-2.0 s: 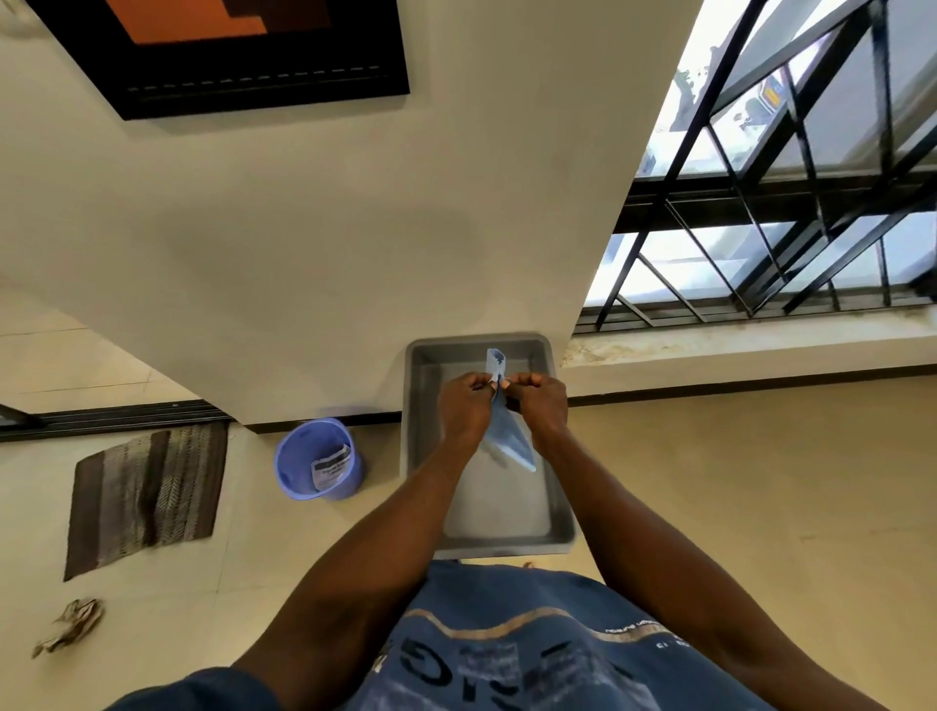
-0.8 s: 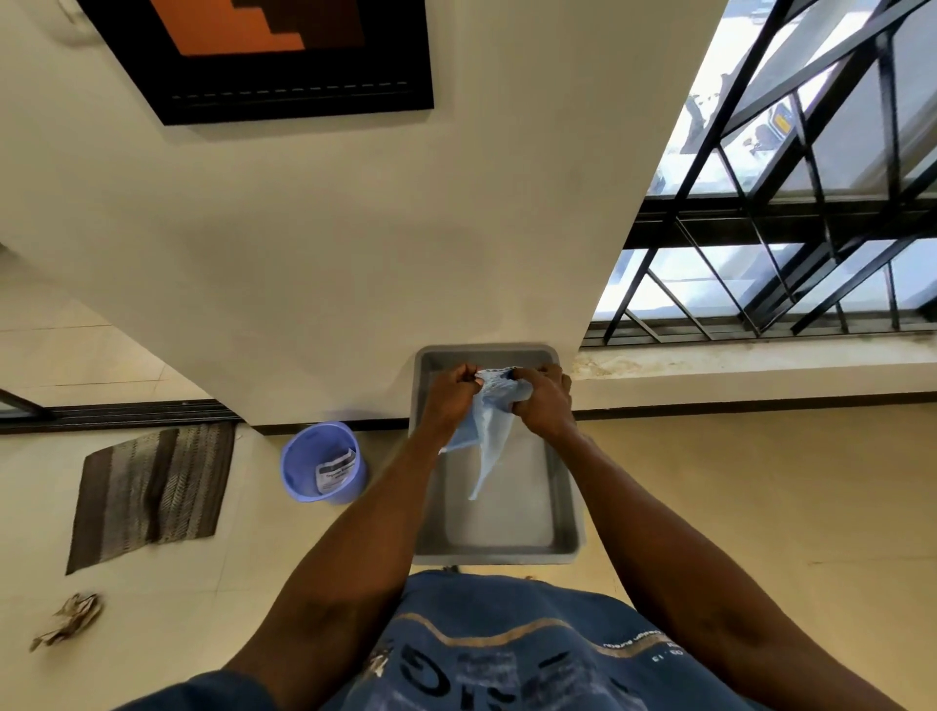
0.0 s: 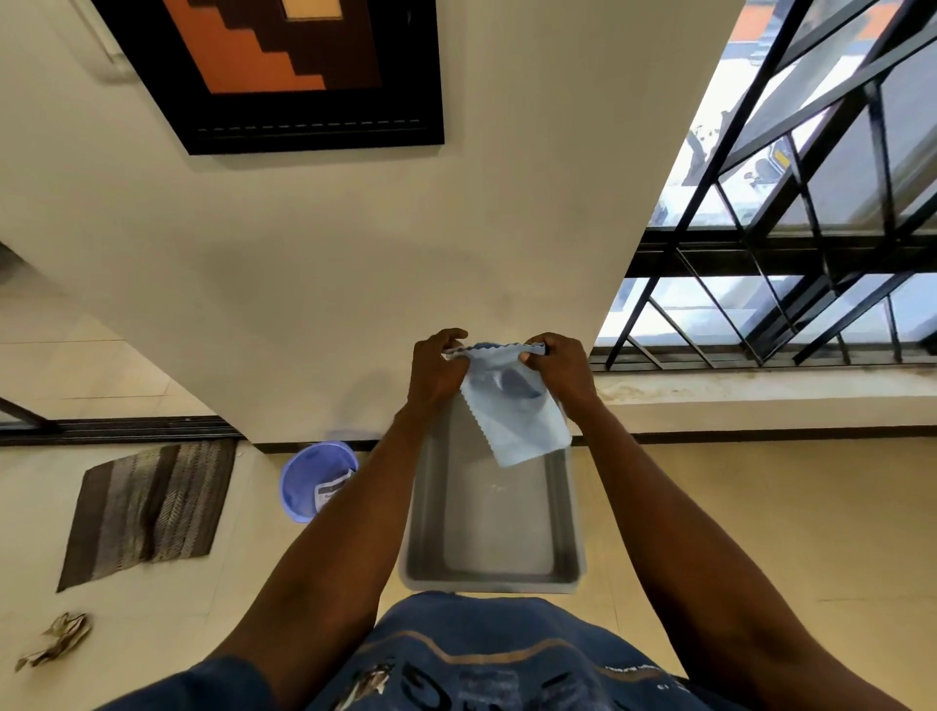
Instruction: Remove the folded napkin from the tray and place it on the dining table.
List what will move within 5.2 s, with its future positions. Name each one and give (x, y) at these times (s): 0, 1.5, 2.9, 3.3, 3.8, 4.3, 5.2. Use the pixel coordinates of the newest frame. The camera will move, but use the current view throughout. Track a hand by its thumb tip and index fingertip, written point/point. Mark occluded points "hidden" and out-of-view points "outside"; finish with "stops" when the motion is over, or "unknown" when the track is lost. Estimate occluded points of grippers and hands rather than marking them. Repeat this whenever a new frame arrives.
light blue napkin: (511, 403) (472, 365) (482, 443) (477, 432) (475, 413) (480, 397) (505, 418)
left hand: (463, 364)/(468, 342) (489, 312)/(485, 310) (448, 431)/(434, 409) (433, 424)/(442, 404) (426, 405)/(433, 389) (442, 378)/(440, 381) (489, 426)/(495, 409)
right hand: (526, 358)/(527, 361) (477, 359)/(483, 340) (514, 427)/(518, 412) (513, 418)/(514, 409) (515, 407)/(515, 391) (528, 376)/(528, 386) (525, 412)/(524, 405)

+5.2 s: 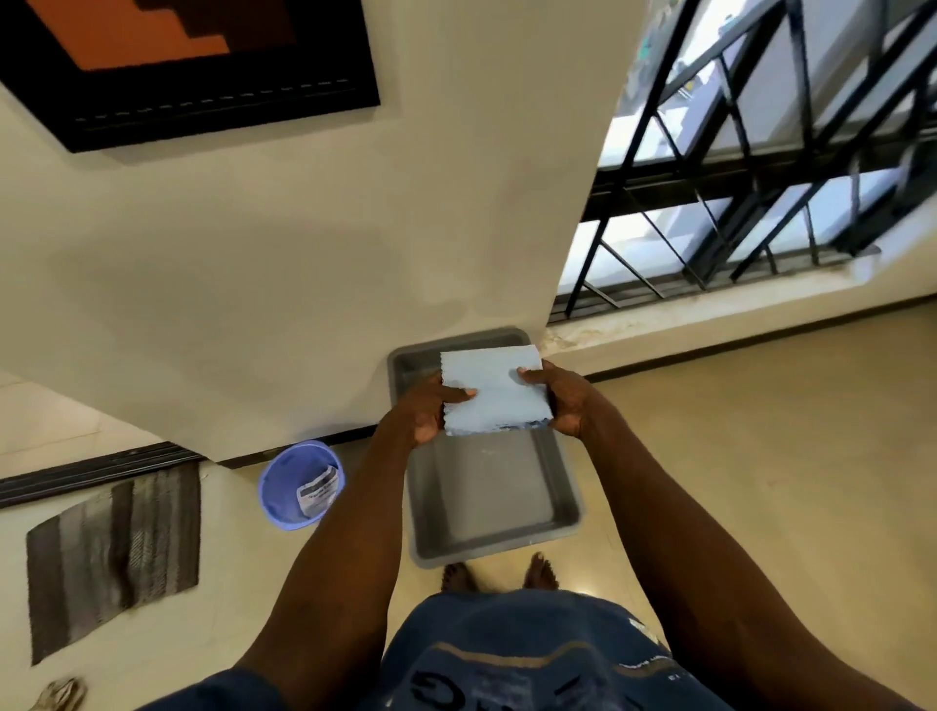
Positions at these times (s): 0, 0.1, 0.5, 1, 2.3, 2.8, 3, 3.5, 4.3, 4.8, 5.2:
light blue napkin: (493, 388) (509, 388) (615, 386) (879, 450) outside outside outside outside hidden hidden hidden
left hand: (480, 399)/(479, 381) (493, 400)/(495, 381) (572, 384)/(580, 370) (820, 422)/(817, 413) outside outside outside outside outside unknown
right hand: (514, 379)/(509, 372) (536, 400)/(529, 375) (644, 406)/(637, 387) (920, 468)/(925, 448) outside outside outside outside outside unknown

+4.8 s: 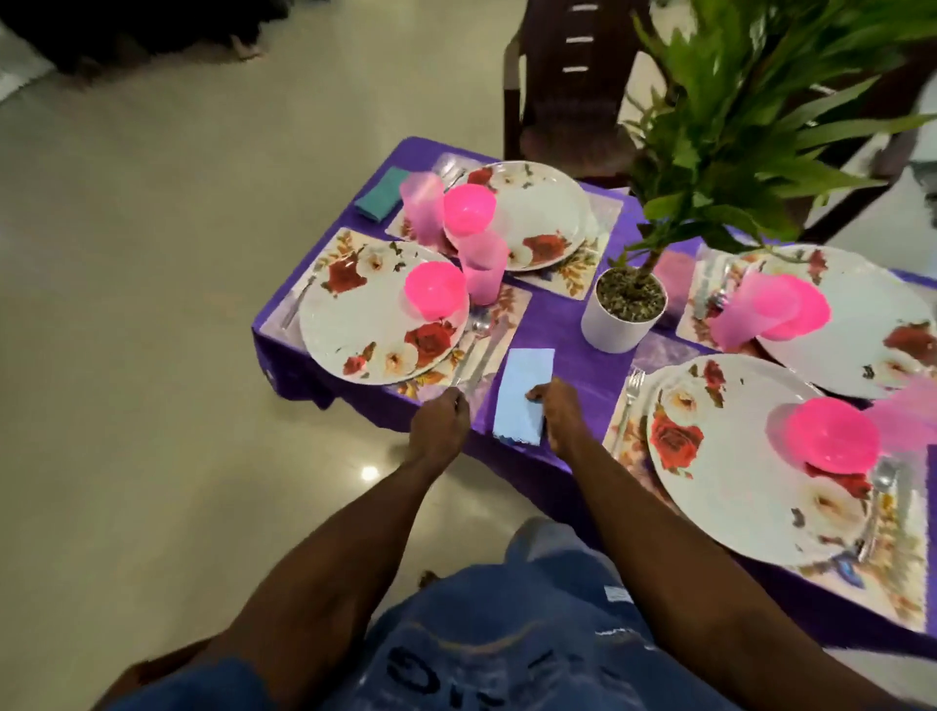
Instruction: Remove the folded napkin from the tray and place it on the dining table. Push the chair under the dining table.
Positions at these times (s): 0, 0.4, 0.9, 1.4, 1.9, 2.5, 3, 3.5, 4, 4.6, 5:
light blue napkin: (523, 394) (542, 341) stops
left hand: (460, 398)/(457, 408) (484, 344)/(483, 352) (479, 328)/(475, 336) (475, 337)/(473, 340) (364, 337)/(366, 341) (162, 470)/(155, 474) (11, 599)/(17, 605) outside outside outside outside
right hand: (527, 398)/(528, 388) (544, 342)/(553, 332) (542, 346)/(564, 316) (535, 359)/(550, 339) (399, 339)/(394, 336) (173, 430)/(172, 426) (3, 532)/(12, 534) outside outside outside outside

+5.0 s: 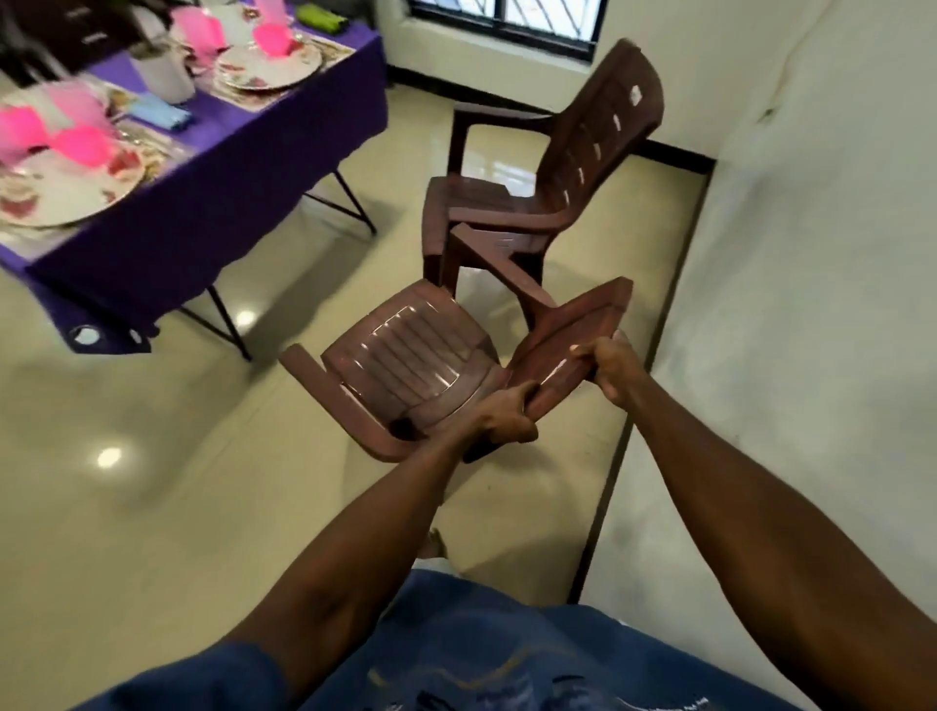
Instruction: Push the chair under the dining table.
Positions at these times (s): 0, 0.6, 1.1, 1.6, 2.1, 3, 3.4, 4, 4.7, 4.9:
brown plastic armchair: (468, 374) (394, 322) (369, 308) (375, 300) (339, 289) (329, 290) stops
left hand: (532, 437)/(538, 389) (436, 350)/(439, 307) (428, 323)/(416, 299) (421, 309)/(418, 305) (371, 268)/(368, 268) (388, 265)/(342, 248) (386, 275)/(346, 248) (501, 212)/(488, 202) (576, 134)/(555, 130) (573, 125)/(556, 120)
right hand: (570, 354)/(586, 332) (472, 275)/(476, 264) (444, 253)/(446, 228) (469, 246)/(468, 249) (418, 214)/(415, 222) (420, 226)/(391, 187) (433, 227)/(396, 193) (523, 180)/(507, 176) (599, 103)/(591, 111) (594, 109)/(587, 118)

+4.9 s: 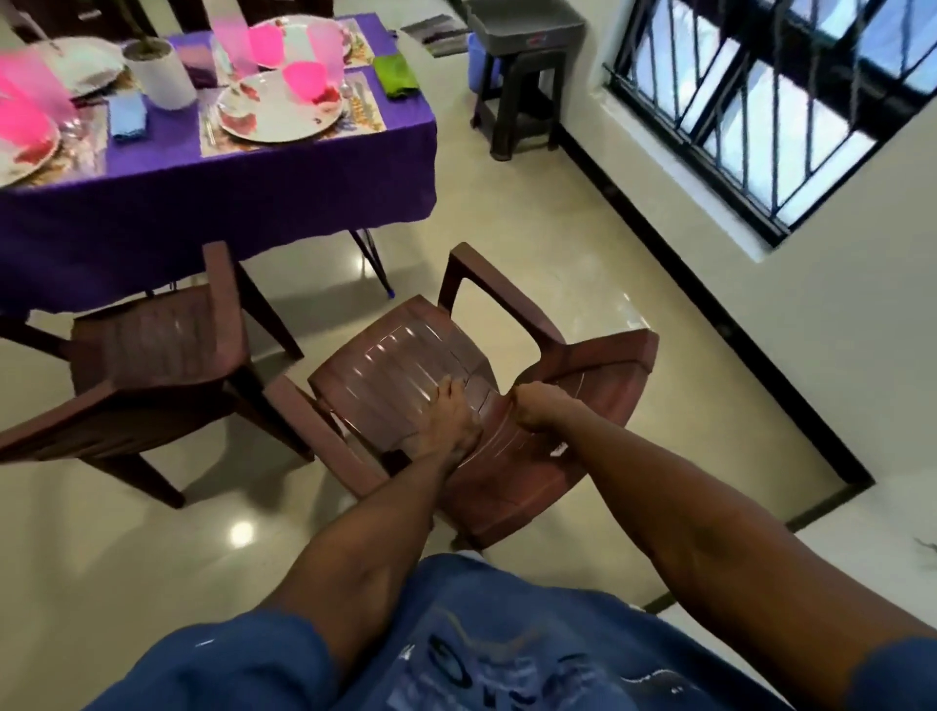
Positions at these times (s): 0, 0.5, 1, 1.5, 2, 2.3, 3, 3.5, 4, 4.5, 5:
brown plastic armchair: (461, 418) (448, 409) (451, 401) (451, 403) (427, 379) (406, 354) (376, 307) (377, 302) (376, 305) stops
left hand: (468, 412)/(461, 385) (487, 432)/(467, 417) (513, 425)/(506, 438) (498, 481)/(473, 478) (413, 433)/(393, 431) (359, 396)/(335, 391) (300, 326)/(296, 320) (294, 311)/(289, 314) (297, 317)/(296, 326) (404, 269)/(393, 266) (582, 238)/(573, 236)
right hand: (525, 407)/(522, 405) (531, 404)/(523, 403) (565, 411)/(573, 410) (571, 412)/(572, 417) (533, 380)/(535, 384) (483, 337)/(496, 357) (414, 271)/(432, 295) (410, 267)/(431, 293) (405, 286)/(425, 304) (446, 248)/(451, 260) (616, 237)/(609, 243)

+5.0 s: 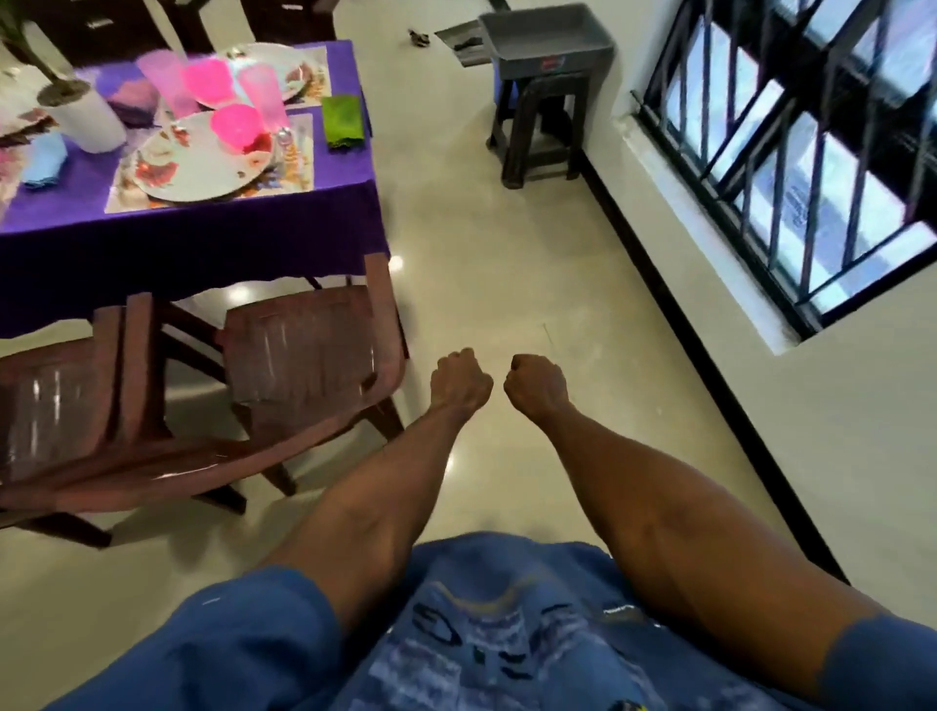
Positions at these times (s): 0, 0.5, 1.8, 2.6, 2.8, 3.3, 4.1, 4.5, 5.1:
brown plastic armchair: (286, 21) (286, 21) (286, 21) (286, 21) (286, 21) (286, 21) (277, 4) (278, 7) outside
left hand: (472, 377)/(469, 366) (523, 329)/(514, 325) (459, 50)/(455, 58) outside outside outside outside outside outside
right hand: (521, 378)/(517, 379) (558, 320)/(557, 320) (495, 37)/(490, 42) outside outside outside outside outside outside

